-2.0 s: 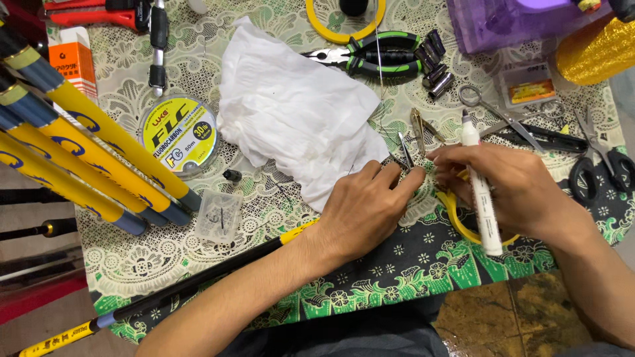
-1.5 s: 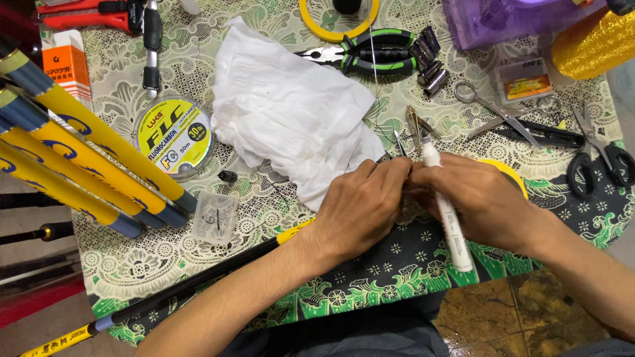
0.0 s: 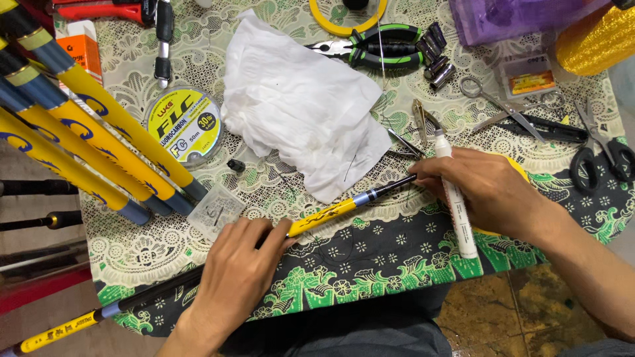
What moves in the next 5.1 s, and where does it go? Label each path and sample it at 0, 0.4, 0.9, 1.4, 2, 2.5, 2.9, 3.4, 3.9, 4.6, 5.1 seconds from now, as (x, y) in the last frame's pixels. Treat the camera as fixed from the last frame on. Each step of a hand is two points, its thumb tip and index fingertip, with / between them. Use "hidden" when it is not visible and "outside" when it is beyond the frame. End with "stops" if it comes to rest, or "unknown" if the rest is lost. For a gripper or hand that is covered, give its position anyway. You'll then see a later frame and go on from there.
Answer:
yellow and black telescopic fishing rod: (238, 254) (244, 265) (240, 306) (236, 314) (229, 314) (214, 307) (209, 303) (240, 276) (244, 264) (250, 268) (252, 268)
white Snowman marker: (455, 194) (459, 206) (449, 217) (439, 212) (445, 208) (460, 200) (472, 194) (497, 192) (475, 193) (479, 204) (488, 200)
left hand: (289, 240)/(286, 223) (275, 252)/(293, 228) (250, 290)/(274, 260) (248, 298)/(262, 272) (244, 302)/(254, 272) (251, 309)/(249, 263) (249, 304)/(250, 261) (286, 276)/(290, 242) (293, 258)/(301, 227) (301, 262)/(307, 233) (305, 258)/(306, 234)
right hand: (423, 189)/(417, 171) (433, 196)/(421, 183) (421, 220)/(411, 199) (412, 216)/(409, 198) (418, 213)/(412, 197) (428, 209)/(427, 190) (435, 204)/(438, 185) (462, 201)/(463, 179) (445, 201)/(445, 180) (450, 216)/(443, 192) (463, 207)/(457, 187)

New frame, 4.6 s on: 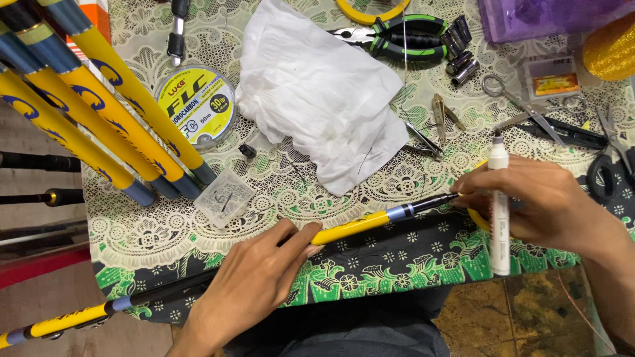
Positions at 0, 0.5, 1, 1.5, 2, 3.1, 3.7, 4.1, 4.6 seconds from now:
white Snowman marker: (499, 204) (508, 201) (483, 201) (443, 205) (465, 196) (563, 186) (546, 197) (570, 195) (531, 174)
left hand: (311, 253)/(319, 224) (316, 249)/(318, 225) (319, 245)/(317, 224) (315, 241)/(314, 219) (331, 235)/(330, 209) (403, 198)/(411, 196) (400, 216)/(418, 202) (408, 220)/(421, 207) (392, 214)/(411, 202)
right hand: (466, 216)/(462, 190) (481, 207)/(476, 186) (450, 205)/(451, 190) (418, 207)/(413, 194) (440, 194)/(434, 181) (512, 185)/(532, 156) (501, 195)/(512, 174) (531, 192)/(541, 167) (504, 178)/(513, 157)

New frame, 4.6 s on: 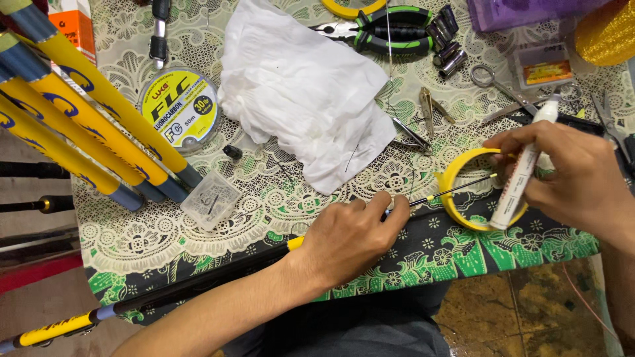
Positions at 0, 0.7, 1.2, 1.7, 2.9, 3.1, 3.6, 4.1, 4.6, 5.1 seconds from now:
yellow and black telescopic fishing rod: (243, 265) (233, 263) (232, 263) (232, 264) (233, 264) (234, 264) (233, 261) (231, 251) (228, 242) (230, 233)
white Snowman marker: (523, 167) (491, 142) (485, 160) (492, 123) (500, 147) (475, 154) (470, 123) (521, 134) (472, 123) (465, 123)
yellow tape roll: (483, 188) (439, 168) (437, 189) (438, 191) (438, 191) (437, 192) (435, 159) (435, 152) stops
left hand: (380, 211)/(398, 198) (363, 204)/(380, 192) (366, 206)/(383, 195) (367, 208)/(384, 196) (364, 207)/(383, 196) (364, 208)/(383, 195) (361, 203)/(380, 190) (384, 188)/(370, 181) (377, 175)/(362, 163) (377, 167)/(363, 158)
right hand: (496, 171)/(504, 149) (457, 151)/(469, 125) (461, 170)/(460, 147) (455, 156)/(465, 110) (468, 165)/(474, 134) (447, 178)/(448, 146) (462, 141)/(450, 114) (470, 123)/(443, 95) (404, 126)/(378, 121) (398, 126)/(375, 122)

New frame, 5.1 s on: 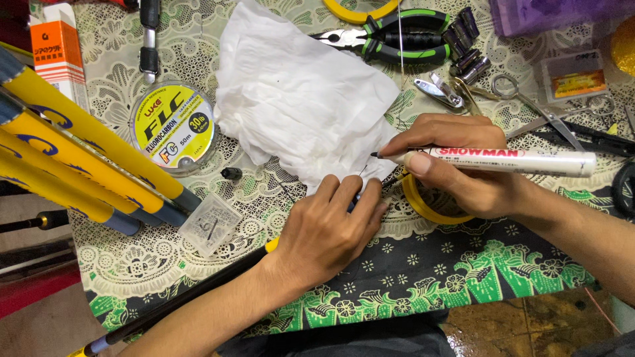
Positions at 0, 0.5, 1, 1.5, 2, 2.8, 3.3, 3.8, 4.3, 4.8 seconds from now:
white Snowman marker: (488, 160) (480, 209) (407, 245) (465, 279) (550, 206) (517, 171) (515, 180) (513, 172) (509, 189) (488, 188)
left hand: (385, 196)/(371, 186) (374, 233)/(366, 180) (368, 234)/(364, 188) (370, 230)/(367, 186) (393, 206)/(377, 197) (362, 197)/(369, 198) (368, 197)/(369, 200) (372, 196)/(374, 195) (369, 198)/(374, 194) (375, 198)/(377, 195)
right hand: (411, 160)/(384, 150) (415, 202)/(437, 199) (379, 222)/(385, 212) (400, 259)/(440, 256) (509, 187)/(464, 139) (426, 186)/(420, 174) (417, 183)/(418, 188) (416, 186)/(410, 180) (417, 184)/(408, 186) (413, 165)/(410, 145)

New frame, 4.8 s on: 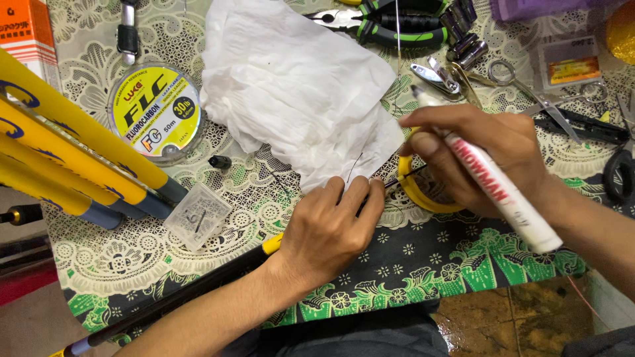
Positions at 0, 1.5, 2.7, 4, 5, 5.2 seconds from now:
white Snowman marker: (488, 174) (521, 168) (506, 174) (503, 180) stops
left hand: (371, 186)/(373, 183) (366, 187)/(373, 186) (372, 185)/(371, 188) (382, 184)/(367, 196) (367, 185)/(370, 191) (369, 187)/(370, 189)
right hand: (411, 151)/(408, 130) (438, 141)/(436, 107) (409, 172)/(412, 179) (406, 176)/(410, 183) stops

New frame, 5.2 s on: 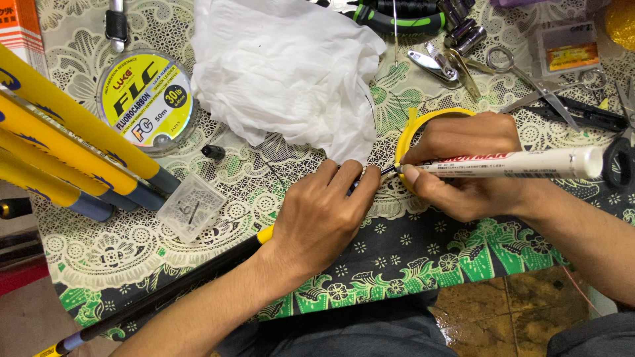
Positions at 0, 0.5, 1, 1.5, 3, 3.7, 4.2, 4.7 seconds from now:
white Snowman marker: (502, 166) (505, 164) (505, 163) (505, 162) (502, 163) (514, 152) stops
left hand: (367, 176)/(368, 178) (369, 174)/(366, 182) (369, 173)/(365, 182) (383, 174)/(365, 183) (385, 177)/(365, 182) stops
right hand: (403, 164)/(408, 171) (403, 160)/(408, 168) (403, 158)/(408, 167) (404, 157)/(409, 167) (405, 160)/(409, 169) (413, 154)/(413, 157) stops

